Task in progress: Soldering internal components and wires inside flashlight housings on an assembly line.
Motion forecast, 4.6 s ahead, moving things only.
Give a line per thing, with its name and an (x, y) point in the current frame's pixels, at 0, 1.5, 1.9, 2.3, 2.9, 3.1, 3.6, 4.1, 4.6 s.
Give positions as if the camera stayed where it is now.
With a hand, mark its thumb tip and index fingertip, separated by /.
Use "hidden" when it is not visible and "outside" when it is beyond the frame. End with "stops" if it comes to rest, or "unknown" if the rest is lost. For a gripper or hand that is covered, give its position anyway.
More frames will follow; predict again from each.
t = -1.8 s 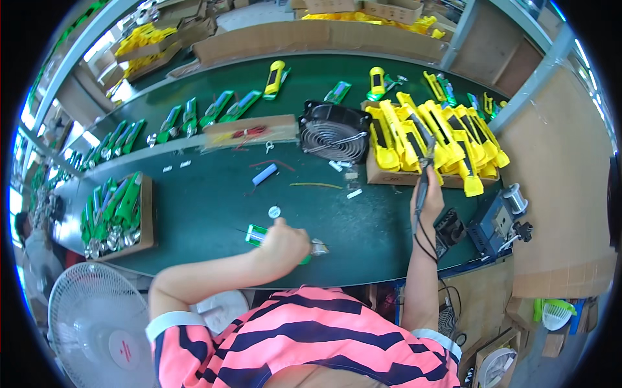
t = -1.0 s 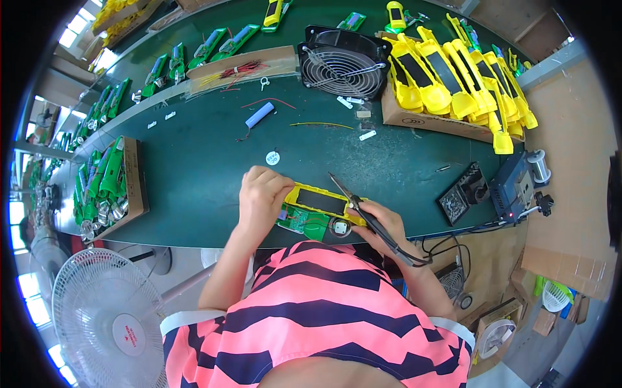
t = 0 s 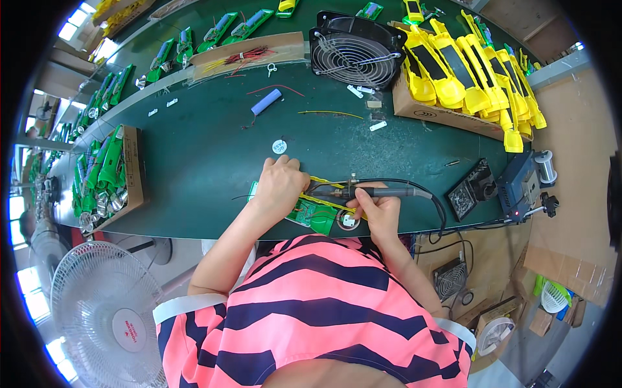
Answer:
soldering iron: (369, 192) (388, 206) (371, 201) (396, 205) (391, 194) (391, 196) (355, 213) (354, 211) (372, 203)
yellow flashlight shell: (328, 193) (342, 196) (322, 187) (320, 189) (322, 188) (322, 188) (323, 188) (336, 176) (336, 176)
green flashlight housing with battery: (299, 210) (299, 210) (299, 210) (299, 210) (299, 210) (299, 210) (299, 210) (310, 210) (318, 197)
left hand: (297, 186)/(298, 188) (305, 220)/(313, 210) (326, 199)/(328, 195) (319, 192)/(321, 191) (318, 192)/(319, 191) (319, 191)/(320, 190) (317, 193)/(318, 192) (303, 201)/(297, 196) (316, 207)/(314, 203)
right hand: (356, 190)/(355, 188) (367, 218)/(381, 191) (354, 210)/(361, 181) (382, 204)/(385, 195) (377, 195)/(377, 189) (379, 197)/(379, 191) (336, 233)/(351, 194) (336, 231)/(350, 192) (352, 217)/(358, 184)

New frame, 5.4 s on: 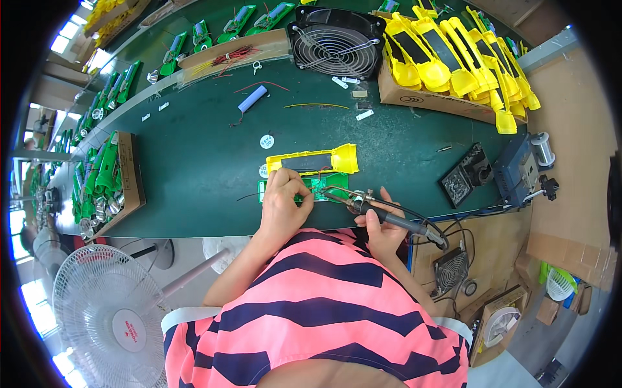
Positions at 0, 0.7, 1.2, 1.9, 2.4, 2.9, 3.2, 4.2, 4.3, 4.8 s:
soldering iron: (381, 213) (389, 209) (389, 216) (387, 206) (384, 203) (382, 202) (382, 200) (417, 205) (423, 202) (427, 201)
yellow flashlight shell: (312, 162) (312, 162) (312, 162) (312, 162) (312, 162) (312, 162) (312, 162) (305, 159) (300, 174) (252, 3)
green flashlight housing with battery: (307, 188) (308, 188) (306, 188) (306, 188) (306, 188) (306, 188) (306, 188) (306, 188) (306, 188) (274, 18)
green flashlight housing with battery: (236, 23) (236, 23) (236, 23) (236, 23) (236, 23) (236, 23) (236, 23) (236, 23) (236, 23) (266, 18)
left hand: (305, 195)/(303, 194) (305, 195)/(303, 193) (296, 205)/(283, 205) (304, 203)/(312, 194) (306, 206)/(314, 199) (306, 204)/(314, 195) (306, 202)/(313, 194) (263, 164)/(267, 153) (267, 185)/(263, 171) (239, 48)/(219, 32)
right hand: (367, 212)/(372, 200) (377, 209)/(382, 196) (372, 216)/(376, 203) (378, 203)/(380, 195) (375, 202)/(377, 196) (372, 201)/(374, 194) (373, 198)/(375, 187) (406, 200)/(412, 192) (412, 199)/(420, 189) (418, 192)/(416, 189)

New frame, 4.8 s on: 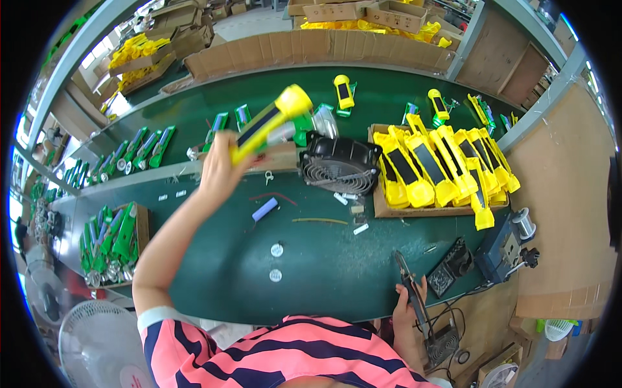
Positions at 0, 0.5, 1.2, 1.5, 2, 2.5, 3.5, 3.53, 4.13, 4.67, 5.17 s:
soldering iron: (413, 294) (408, 300) (480, 239) (487, 234) (420, 293) (373, 301) (362, 283) (364, 283) (373, 301) (376, 295) (376, 296)
yellow flashlight shell: (267, 122) (290, 103) stops
yellow flashlight shell: (479, 197) (479, 197) (479, 197) (481, 197) (383, 256) (324, 284) (324, 282) (323, 282) (329, 284) stops
green flashlight housing with battery: (281, 134) (284, 124) (316, 290) (314, 303) (298, 304) (308, 309) stops
left hand: (252, 160)/(235, 143) (281, 114)/(290, 106) (285, 287)/(293, 270) (308, 307)/(312, 286) (330, 306)/(331, 303) (295, 276)/(296, 276) (297, 276)/(297, 277) (297, 276)/(297, 277) (296, 274)/(296, 275) (295, 276)/(295, 273) (311, 302)/(317, 296)
right hand: (404, 288)/(403, 285) (400, 292)/(398, 288) (467, 230)/(488, 220) (482, 217)/(493, 206) (406, 292)/(412, 282) (357, 300)/(362, 292) (351, 282)/(349, 277) (353, 282)/(351, 277) (357, 307)/(370, 290) (359, 306)/(370, 286) (359, 306)/(363, 286)

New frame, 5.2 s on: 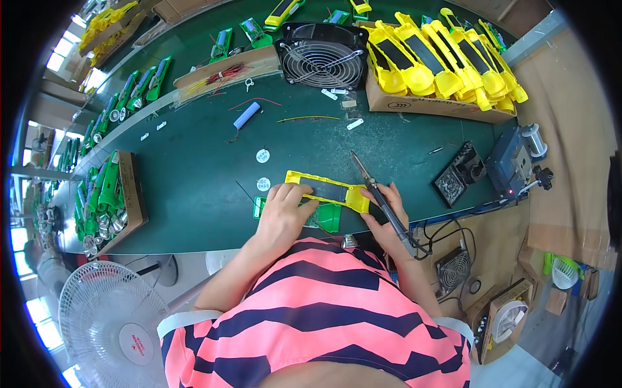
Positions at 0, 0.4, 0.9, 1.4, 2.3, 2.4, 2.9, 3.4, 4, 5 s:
soldering iron: (382, 202) (365, 198) (392, 194) (384, 191) (343, 212) (345, 210) (354, 199) (378, 229) (379, 218) (388, 218)
yellow flashlight shell: (327, 191) (310, 187) (308, 187) (307, 187) (307, 186) (308, 186) (311, 173) stops
green flashlight housing with battery: (303, 213) (303, 213) (303, 213) (303, 213) (303, 213) (303, 213) (309, 202) stops
left hand: (308, 211)/(314, 203) (319, 204)/(324, 192) (313, 191)/(316, 190) (312, 190)/(314, 189) (311, 191)/(315, 190) (312, 190)/(314, 190) (306, 202)/(305, 198) stops
right hand: (363, 215)/(366, 190) (350, 207)/(357, 179) (379, 197)/(380, 187) (369, 192)/(369, 186) (325, 239)/(337, 194) (325, 234)/(340, 191) (336, 218)/(346, 179) (358, 227)/(360, 218) (366, 217)/(371, 206) (375, 216)/(380, 205)

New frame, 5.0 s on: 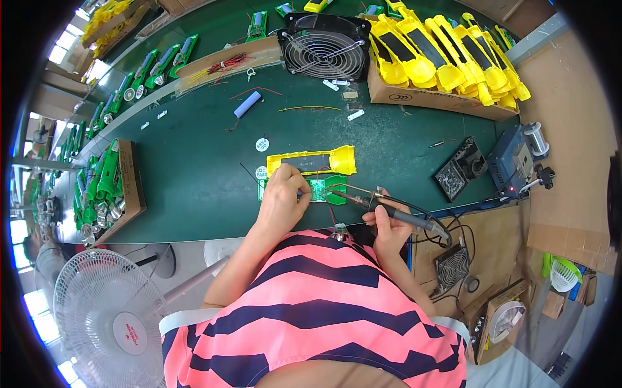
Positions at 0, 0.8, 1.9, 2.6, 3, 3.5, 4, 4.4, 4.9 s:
soldering iron: (387, 210) (385, 207) (384, 203) (382, 202) (379, 201) (380, 202) (385, 200) (393, 201) (415, 199)
left hand: (305, 195)/(302, 193) (298, 207)/(306, 197) (303, 205)/(310, 196) stops
right hand: (374, 209)/(380, 198) (374, 205)/(377, 195) (373, 200)/(375, 194) (371, 201)/(373, 190) (371, 200)/(371, 190) (371, 201)/(372, 190) (374, 199)/(376, 189) (382, 200)/(385, 188) (413, 196)/(414, 188)

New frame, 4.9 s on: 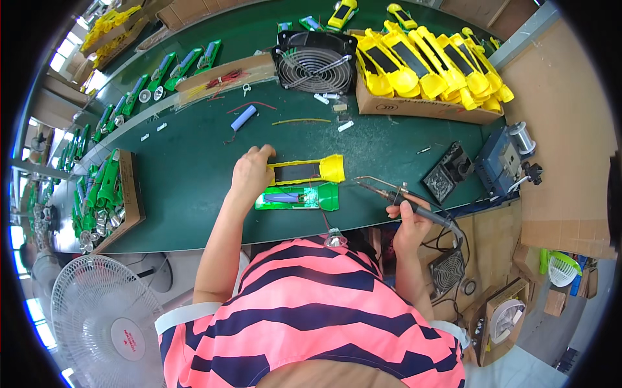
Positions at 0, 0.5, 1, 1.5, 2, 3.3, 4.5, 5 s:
soldering iron: (406, 205) (436, 197) (430, 184) (430, 177) (447, 93) (367, 195) (375, 189) (372, 202)
yellow flashlight shell: (302, 172) (299, 167) (253, 20) (277, 21) stops
green flashlight housing with battery: (296, 198) (308, 183) (263, 27) (269, 30) (278, 34) stops
green flashlight housing with battery: (285, 28) (285, 28) (285, 28) (298, 20) (299, 175) (292, 215) stops
yellow flashlight shell: hidden hidden hidden hidden (452, 77) (317, 188) stops
left hand: (263, 168)/(269, 157) (275, 190)/(266, 176) (258, 37)/(242, 34) (288, 31)/(297, 24) (289, 191)/(288, 169) (284, 182)/(284, 181) stops
right hand: (405, 201)/(405, 194) (432, 192)/(431, 187) (429, 183)/(429, 179) (425, 176)/(431, 169) (443, 93)/(447, 75) (350, 197)/(354, 185) (361, 191)/(361, 181) (355, 215)/(366, 187)

